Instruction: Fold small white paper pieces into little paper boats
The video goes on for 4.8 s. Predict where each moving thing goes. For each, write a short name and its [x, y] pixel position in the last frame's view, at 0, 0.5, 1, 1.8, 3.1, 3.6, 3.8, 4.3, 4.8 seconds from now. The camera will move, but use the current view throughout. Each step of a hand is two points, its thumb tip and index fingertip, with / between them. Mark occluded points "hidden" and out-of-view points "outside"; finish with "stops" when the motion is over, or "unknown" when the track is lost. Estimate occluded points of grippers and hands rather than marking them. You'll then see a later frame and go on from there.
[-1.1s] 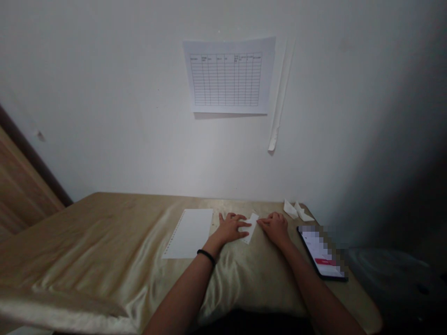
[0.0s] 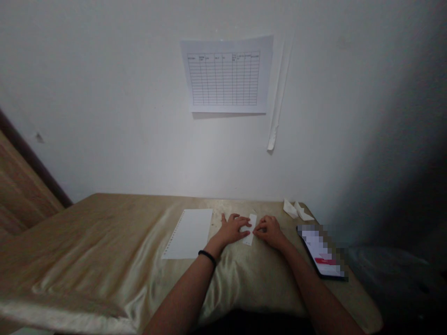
small folded white paper: [250, 229] [250, 229] [250, 228] [247, 226] [251, 230] [252, 227] [253, 227] [253, 224] [254, 217]
left hand: [249, 234]/[251, 227] [249, 234]/[251, 226] [249, 234]/[251, 226] [248, 229]/[248, 223] [245, 231]/[254, 228] [245, 228]/[250, 223] [248, 230]/[249, 225] [250, 230]/[250, 224] [249, 225]/[249, 220]
right hand: [255, 232]/[255, 232] [254, 233]/[255, 233] [253, 236]/[254, 236] [254, 235]/[254, 235] [261, 227]/[257, 219] [262, 225]/[263, 220] [265, 224]/[267, 225] [265, 221]/[266, 224] [262, 220]/[260, 219]

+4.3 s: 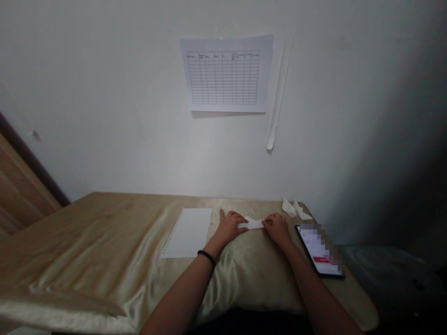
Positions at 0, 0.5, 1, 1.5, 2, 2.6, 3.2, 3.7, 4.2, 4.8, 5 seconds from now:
left hand: [249, 230]/[249, 223] [248, 224]/[248, 220] [255, 225]/[254, 221] [255, 224]/[253, 223] [253, 224]/[253, 223] [253, 226]/[251, 218] [254, 225]/[251, 217] [250, 223]/[251, 217] [250, 222]/[249, 213] [247, 218]/[249, 216] [246, 217]/[248, 218]
right hand: [264, 221]/[264, 223] [260, 220]/[259, 218] [256, 221]/[254, 217] [255, 222]/[254, 219] [256, 222]/[254, 219] [256, 221]/[254, 218] [255, 221]/[253, 218] [257, 222]/[253, 219] [262, 218]/[259, 217] stops

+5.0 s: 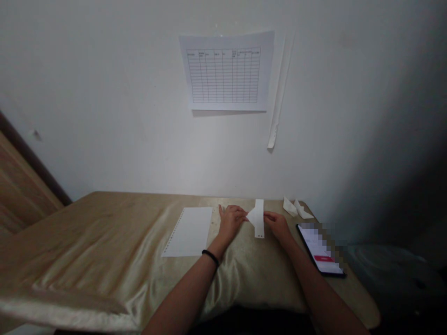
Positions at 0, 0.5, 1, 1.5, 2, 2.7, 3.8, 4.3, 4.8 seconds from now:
left hand: [247, 216]/[249, 217] [246, 216]/[248, 217] [248, 216]/[249, 214] [255, 221]/[250, 209] [248, 217]/[248, 209] [244, 215]/[248, 212] [245, 217]/[245, 211] stops

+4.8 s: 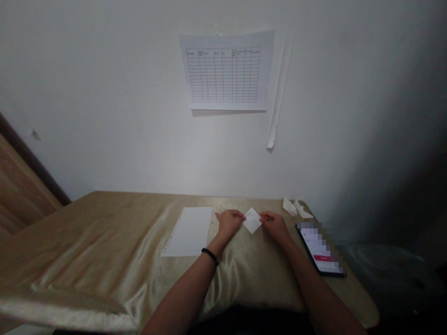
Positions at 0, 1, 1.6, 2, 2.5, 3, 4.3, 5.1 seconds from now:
left hand: [243, 218]/[245, 220] [254, 231]/[253, 228] [252, 233]/[252, 226] [252, 233]/[252, 227] [253, 235]/[252, 227] [254, 236]/[251, 227] [245, 226]/[247, 223] [246, 223]/[246, 220]
right hand: [261, 219]/[259, 216] [260, 225]/[257, 224] [256, 232]/[258, 234] [262, 226]/[263, 227] [263, 225]/[262, 227] [258, 233]/[260, 233] [263, 227]/[264, 230] [260, 225]/[261, 226]

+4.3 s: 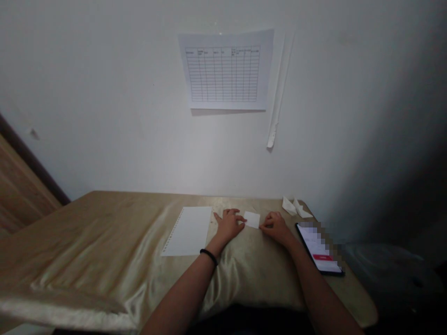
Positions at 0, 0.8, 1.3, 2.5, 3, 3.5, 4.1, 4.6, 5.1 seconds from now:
right hand: [262, 227]/[263, 229] [260, 225]/[261, 226] [261, 218]/[262, 219] [260, 222]/[261, 222] [263, 217]/[261, 213] [264, 224]/[265, 227] [262, 227]/[257, 217] [262, 225]/[260, 225] [259, 224]/[258, 224]

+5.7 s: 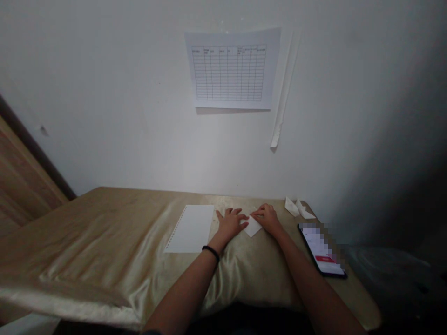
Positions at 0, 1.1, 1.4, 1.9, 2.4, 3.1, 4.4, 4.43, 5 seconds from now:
right hand: [253, 215]/[252, 214] [264, 226]/[262, 225] [262, 225]/[260, 223] [261, 221]/[259, 219] [261, 221]/[259, 220] [260, 228]/[260, 227] [261, 222]/[260, 222] [261, 223]/[260, 223] [262, 235]/[261, 233]

